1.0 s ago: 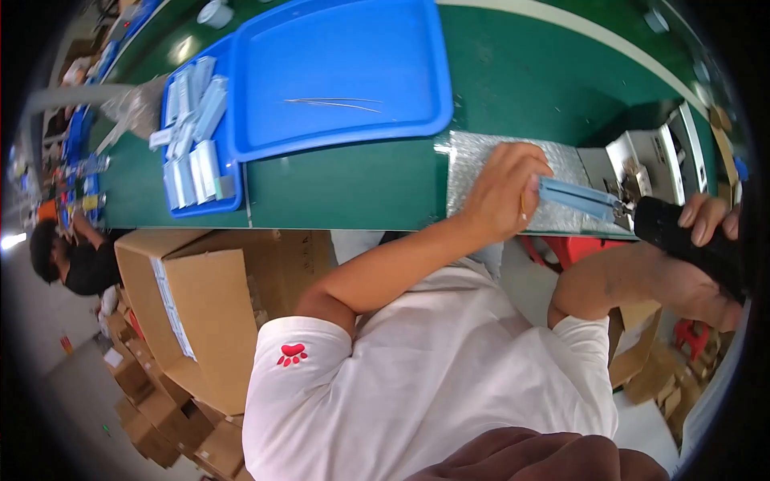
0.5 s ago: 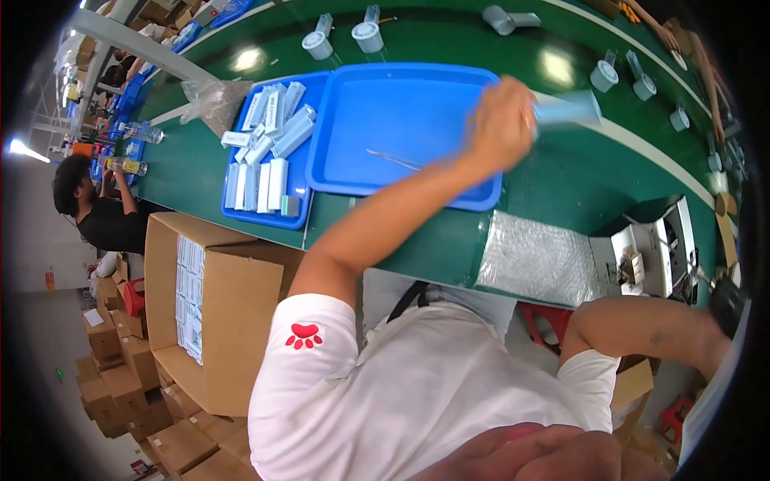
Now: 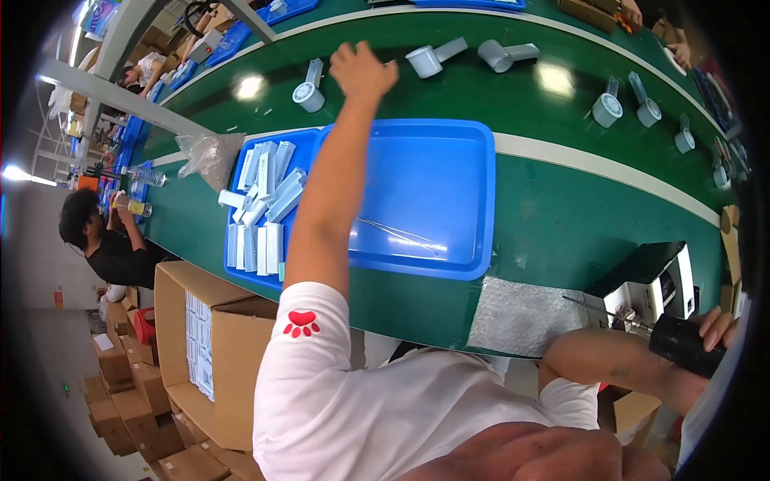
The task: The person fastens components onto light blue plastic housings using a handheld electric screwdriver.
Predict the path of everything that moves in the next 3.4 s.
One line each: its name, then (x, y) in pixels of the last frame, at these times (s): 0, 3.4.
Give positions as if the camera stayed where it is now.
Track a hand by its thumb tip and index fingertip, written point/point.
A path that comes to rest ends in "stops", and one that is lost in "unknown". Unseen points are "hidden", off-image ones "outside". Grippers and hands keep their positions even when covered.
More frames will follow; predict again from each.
left hand: (393, 63)/(361, 43) (538, 311)/(547, 305)

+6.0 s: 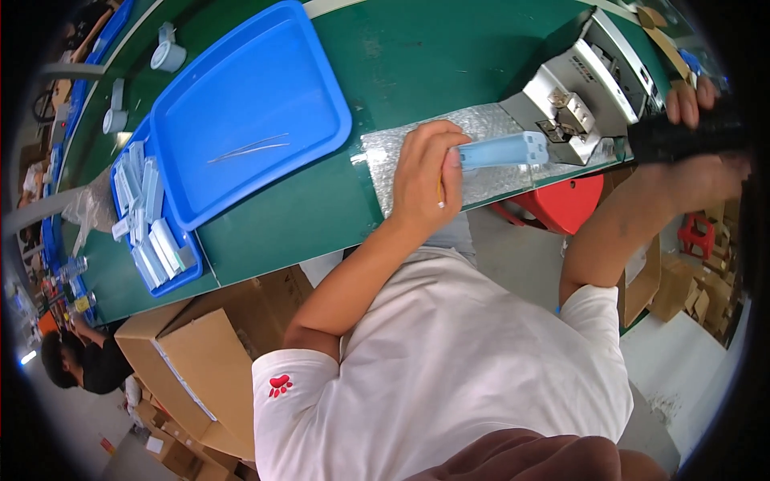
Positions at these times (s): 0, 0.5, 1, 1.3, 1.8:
black electric screwdriver: (683, 135) (640, 149) (629, 150) (639, 166) hidden
light blue plastic housing: (486, 153) (494, 157) (498, 161) (500, 164) (375, 57)
left hand: (452, 149)/(463, 141) (457, 150)/(467, 141) (453, 151)/(468, 142) (456, 152)/(470, 142) (338, 73)/(345, 67)

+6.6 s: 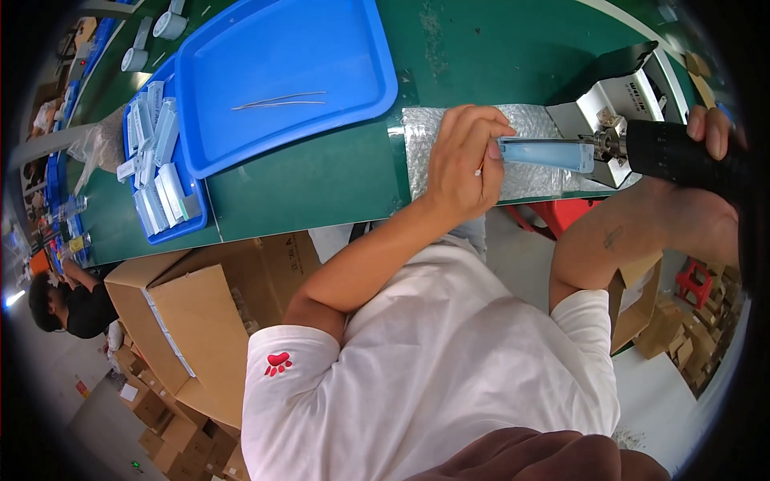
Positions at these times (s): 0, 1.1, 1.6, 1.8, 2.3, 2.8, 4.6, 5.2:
black electric screwdriver: (680, 154) hidden hidden hidden (660, 192) (719, 205) (670, 207) (733, 152)
light blue plastic housing: (532, 152) (514, 131) (524, 143) (526, 146) (525, 153) (505, 124) (533, 156) outside
left hand: (490, 139)/(507, 133) (477, 126)/(492, 123) (487, 130)/(501, 131) (488, 130)/(501, 132) (486, 132)/(498, 134) (468, 121)/(483, 116) (492, 136)/(506, 133) outside

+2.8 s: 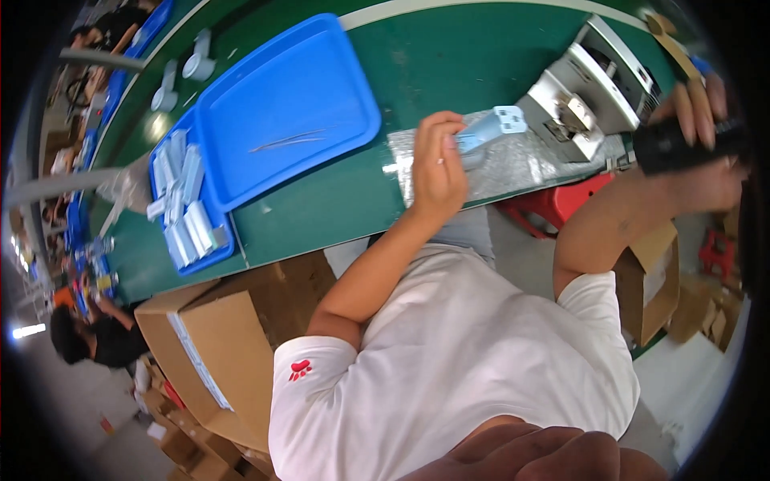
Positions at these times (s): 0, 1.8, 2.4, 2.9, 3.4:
black electric screwdriver: (686, 142) (627, 157) (671, 78) (655, 56) (692, 95)
light blue plastic housing: (479, 132) (505, 153) outside outside outside
light blue plastic housing: (199, 61) (199, 61) (199, 61) (224, 35) (377, 61)
left hand: (448, 136)/(461, 130) (469, 144)/(481, 140) outside (242, 44)/(216, 47) (365, 82)/(366, 82)

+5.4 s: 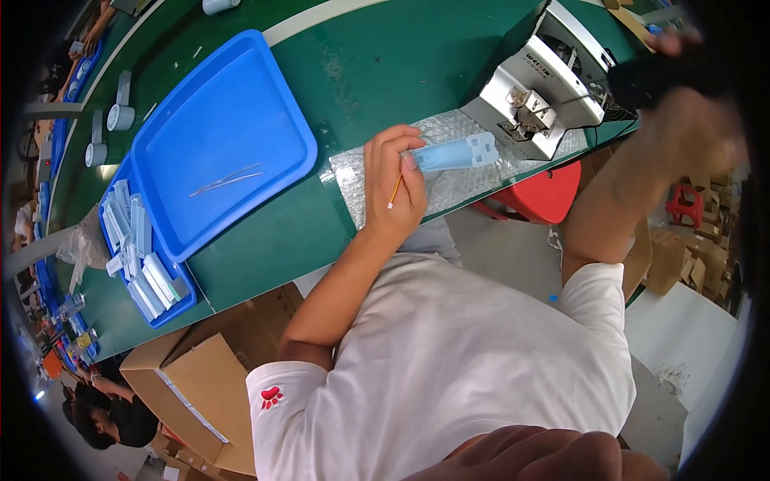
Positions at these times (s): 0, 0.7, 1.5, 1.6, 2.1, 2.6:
black electric screwdriver: (662, 75) (619, 117) (591, 125) (587, 122) (668, 87) (628, 138)
light blue plastic housing: (442, 156) (450, 152) (448, 153) (446, 150) (441, 140) (447, 145)

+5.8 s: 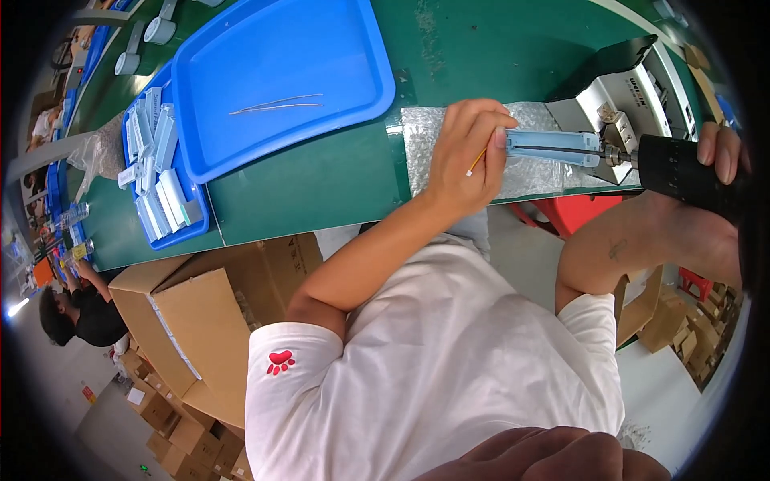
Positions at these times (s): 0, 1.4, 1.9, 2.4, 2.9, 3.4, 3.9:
black electric screwdriver: (688, 174) (679, 177) (679, 178) (675, 209) (692, 213) (707, 216) (685, 176)

